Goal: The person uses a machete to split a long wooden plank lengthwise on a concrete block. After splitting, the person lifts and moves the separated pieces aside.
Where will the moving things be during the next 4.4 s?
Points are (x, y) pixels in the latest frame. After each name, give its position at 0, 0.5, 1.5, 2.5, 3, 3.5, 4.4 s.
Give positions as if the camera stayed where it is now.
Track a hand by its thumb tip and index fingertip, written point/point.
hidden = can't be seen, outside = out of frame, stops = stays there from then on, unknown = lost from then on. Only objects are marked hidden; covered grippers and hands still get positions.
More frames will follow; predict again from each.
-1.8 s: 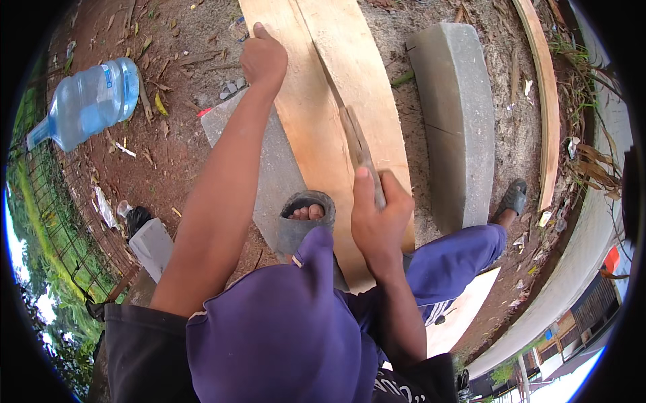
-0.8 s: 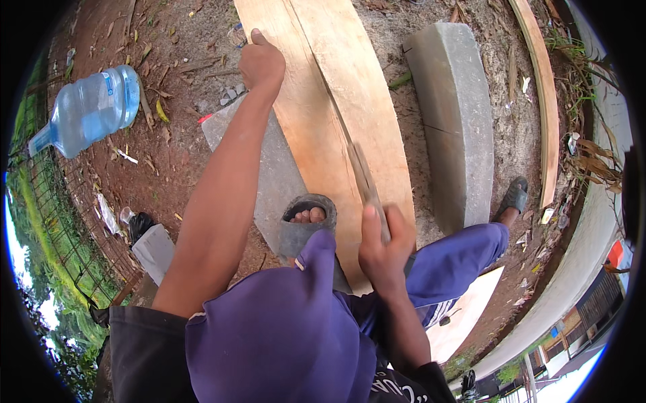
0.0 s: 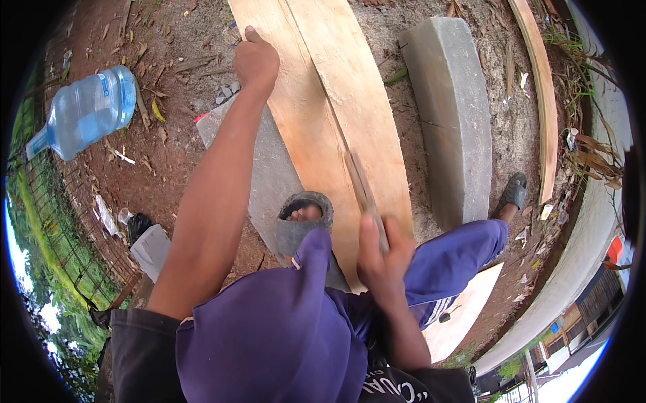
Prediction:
hand saw with wooden handle: (348, 153) (349, 146) (344, 119) (353, 149) (359, 157) (495, 196) (452, 196)
long wide plywood plank: (316, 69) (316, 67) (317, 67) (316, 66) (302, 19) (305, 27) (313, 50)
left hand: (250, 27)/(255, 52) (250, 27)/(257, 50) (248, 27)/(252, 51) (256, 31)/(261, 54) (280, 40)/(279, 50) (279, 49)/(277, 47) (320, 68)/(299, 63)
right hand: (364, 219)/(371, 236) (365, 210)/(369, 224) (361, 186)/(368, 205) (366, 213)/(371, 224) (377, 257)/(381, 267) (456, 297)/(442, 300) (429, 280)/(421, 287)

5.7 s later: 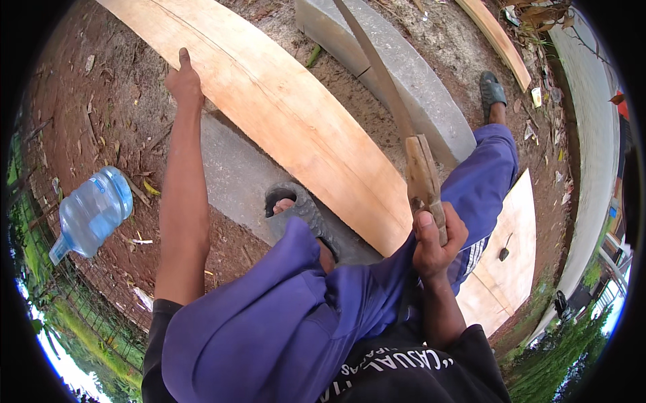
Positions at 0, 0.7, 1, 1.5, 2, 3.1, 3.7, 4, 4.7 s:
hand saw with wooden handle: (401, 119) (327, 137) (292, 141) (284, 140) (267, 137) (287, 165) (234, 113) (255, 122) (202, 84)
long wide plywood plank: (242, 71) (220, 79) (214, 71) (214, 74) (198, 76) (193, 63) (196, 62) (180, 61) (189, 63)
left hand: (186, 50)/(191, 67) (156, 67)/(168, 76) (158, 74)/(173, 80) (182, 77)/(179, 97) (193, 91)/(186, 98) (191, 89)/(174, 98) (201, 84)/(187, 89) (198, 89)/(178, 99) (193, 88)/(176, 89)
right hand: (420, 213)/(420, 219) (378, 223)/(385, 235) (343, 203)/(362, 221) (335, 219)/(357, 229) (326, 200)/(347, 221) (319, 217)/(316, 177) (267, 160)/(273, 137) (307, 173)/(307, 165) (241, 125)/(239, 101)

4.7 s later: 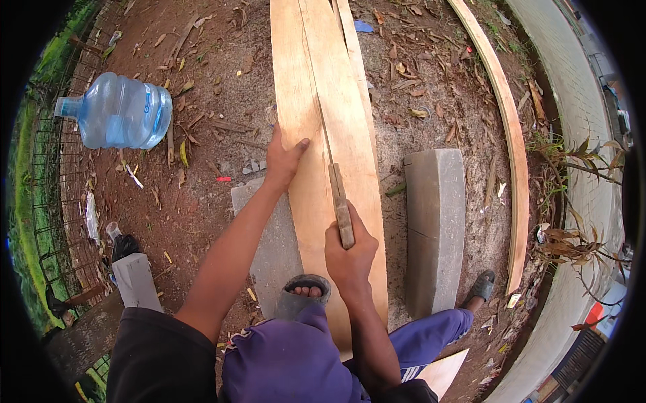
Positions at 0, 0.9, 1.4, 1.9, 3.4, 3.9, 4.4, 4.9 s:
hand saw with wooden handle: (333, 167) (336, 154) (334, 153) (335, 150) (338, 157) (338, 155) (339, 176) (340, 165)
long wide plywood plank: (323, 116) (327, 116) (326, 118) (327, 121) (329, 125) stops
right hand: (338, 233)/(348, 211) (337, 209)/(348, 185) (334, 208)/(342, 185) (337, 203)/(348, 179) (338, 217)/(349, 194) (337, 211)/(348, 188) (340, 237)/(352, 212) (341, 226)/(352, 199)

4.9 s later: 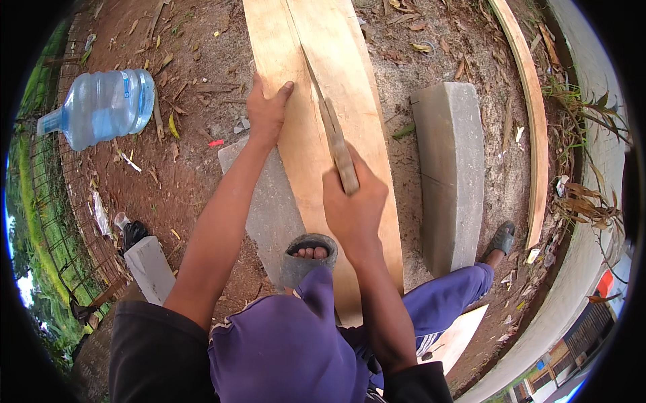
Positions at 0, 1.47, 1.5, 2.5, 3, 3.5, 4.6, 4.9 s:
hand saw with wooden handle: (325, 106) (353, 210) (347, 194) (344, 190) (329, 151) (318, 98) (323, 91) (362, 244)
right hand: (334, 177)/(344, 144) (359, 281)/(371, 251) (357, 276)/(371, 244) (355, 267)/(369, 234) (333, 225)/(350, 190) (325, 162)/(337, 139) (323, 138)/(333, 117) (366, 325)/(384, 296)

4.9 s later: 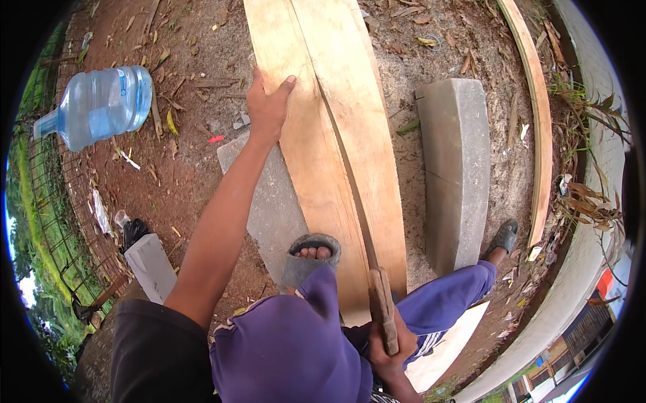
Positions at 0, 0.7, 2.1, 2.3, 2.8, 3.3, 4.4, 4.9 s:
hand saw with wooden handle: (367, 242) (363, 230) (338, 134) (370, 261) (367, 241) (356, 199) (351, 201) (341, 165)
right hand: (370, 324)/(390, 295) (373, 311)/(386, 285) (342, 201)/(357, 168) (378, 335)/(387, 311) (373, 317)/(389, 289) (364, 272)/(375, 244) (357, 279)/(370, 249) (346, 239)/(360, 205)

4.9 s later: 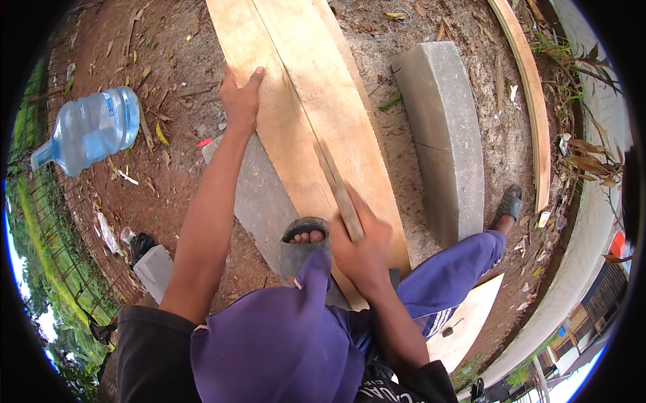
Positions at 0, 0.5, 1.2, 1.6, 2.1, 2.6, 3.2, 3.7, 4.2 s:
hand saw with wooden handle: (319, 145) (310, 116) (355, 221) (313, 119) (310, 111) (309, 116) (315, 120) (315, 124) (325, 151)
right hand: (334, 220)/(345, 183) (327, 189)/(337, 156) (371, 305)/(385, 273) (327, 185)/(338, 151) (326, 180)/(332, 150) (328, 188)/(333, 158) (329, 192)/(337, 161) (334, 201)/(339, 171) (342, 216)/(346, 186)

